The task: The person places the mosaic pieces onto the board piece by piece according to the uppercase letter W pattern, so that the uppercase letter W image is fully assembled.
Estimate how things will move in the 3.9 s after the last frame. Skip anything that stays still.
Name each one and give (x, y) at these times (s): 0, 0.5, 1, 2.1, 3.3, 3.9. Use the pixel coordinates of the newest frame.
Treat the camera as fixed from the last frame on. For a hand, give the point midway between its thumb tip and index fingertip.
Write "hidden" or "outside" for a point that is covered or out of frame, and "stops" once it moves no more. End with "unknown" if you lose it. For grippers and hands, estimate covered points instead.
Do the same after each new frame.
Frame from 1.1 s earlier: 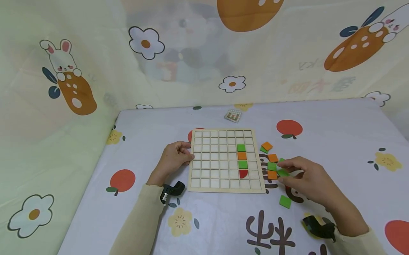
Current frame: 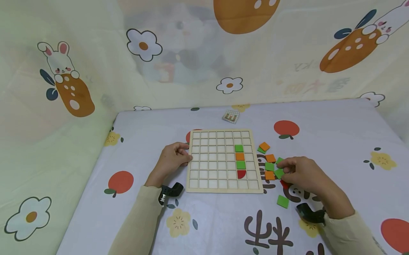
green square mosaic tile: (279, 173) (278, 173) (278, 174) (276, 168) (258, 169) (241, 171)
right hand: (283, 172) (281, 173) (281, 174) (278, 168) (263, 170) (247, 173)

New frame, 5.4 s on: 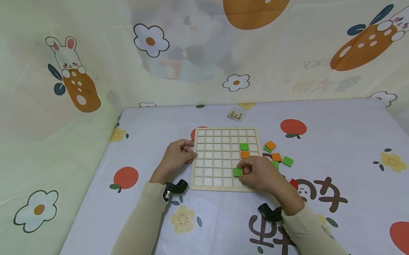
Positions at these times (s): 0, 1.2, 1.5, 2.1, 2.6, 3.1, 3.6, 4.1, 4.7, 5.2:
right hand: (244, 174) (253, 166) (272, 174) (288, 197) (285, 187) (277, 176) (278, 176) (274, 177) (273, 174) (272, 175)

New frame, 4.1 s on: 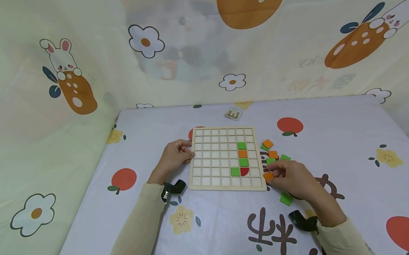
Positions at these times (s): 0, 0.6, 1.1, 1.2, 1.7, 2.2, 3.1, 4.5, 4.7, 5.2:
orange square mosaic tile: (268, 176) (267, 174) (266, 174) (266, 173) (261, 169) (246, 168) (233, 170) (226, 171) stops
right hand: (272, 175) (270, 172) (269, 173) (269, 173) (264, 171) (252, 169) (239, 170) (234, 171) stops

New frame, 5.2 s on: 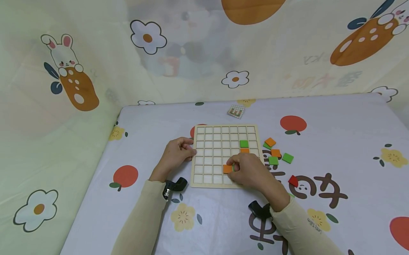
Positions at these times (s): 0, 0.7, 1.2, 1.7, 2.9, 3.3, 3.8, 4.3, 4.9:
right hand: (235, 170) (235, 169) (234, 168) (235, 167) (275, 158) (278, 161) (277, 163) (277, 167) (275, 161)

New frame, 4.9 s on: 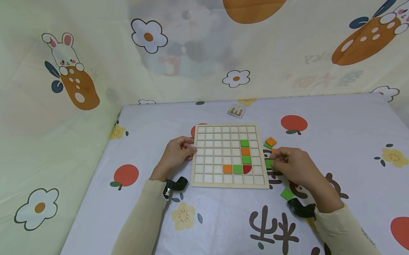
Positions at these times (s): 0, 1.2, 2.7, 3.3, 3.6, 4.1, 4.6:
green square mosaic tile: (269, 164) (263, 158) (229, 158) stops
right hand: (276, 161) (268, 159) (236, 159) stops

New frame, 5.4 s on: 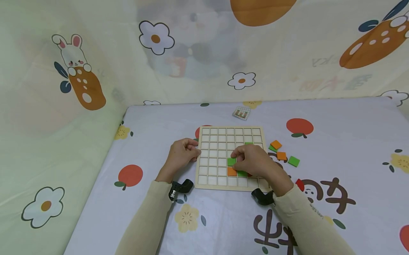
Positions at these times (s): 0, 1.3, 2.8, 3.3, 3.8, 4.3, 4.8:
orange square mosaic tile: (276, 145) (276, 144) (262, 145) (250, 147) (240, 149) (235, 151) (233, 152)
right hand: (238, 162) (279, 142) (267, 146) (256, 148) (248, 151) (243, 152) (240, 153)

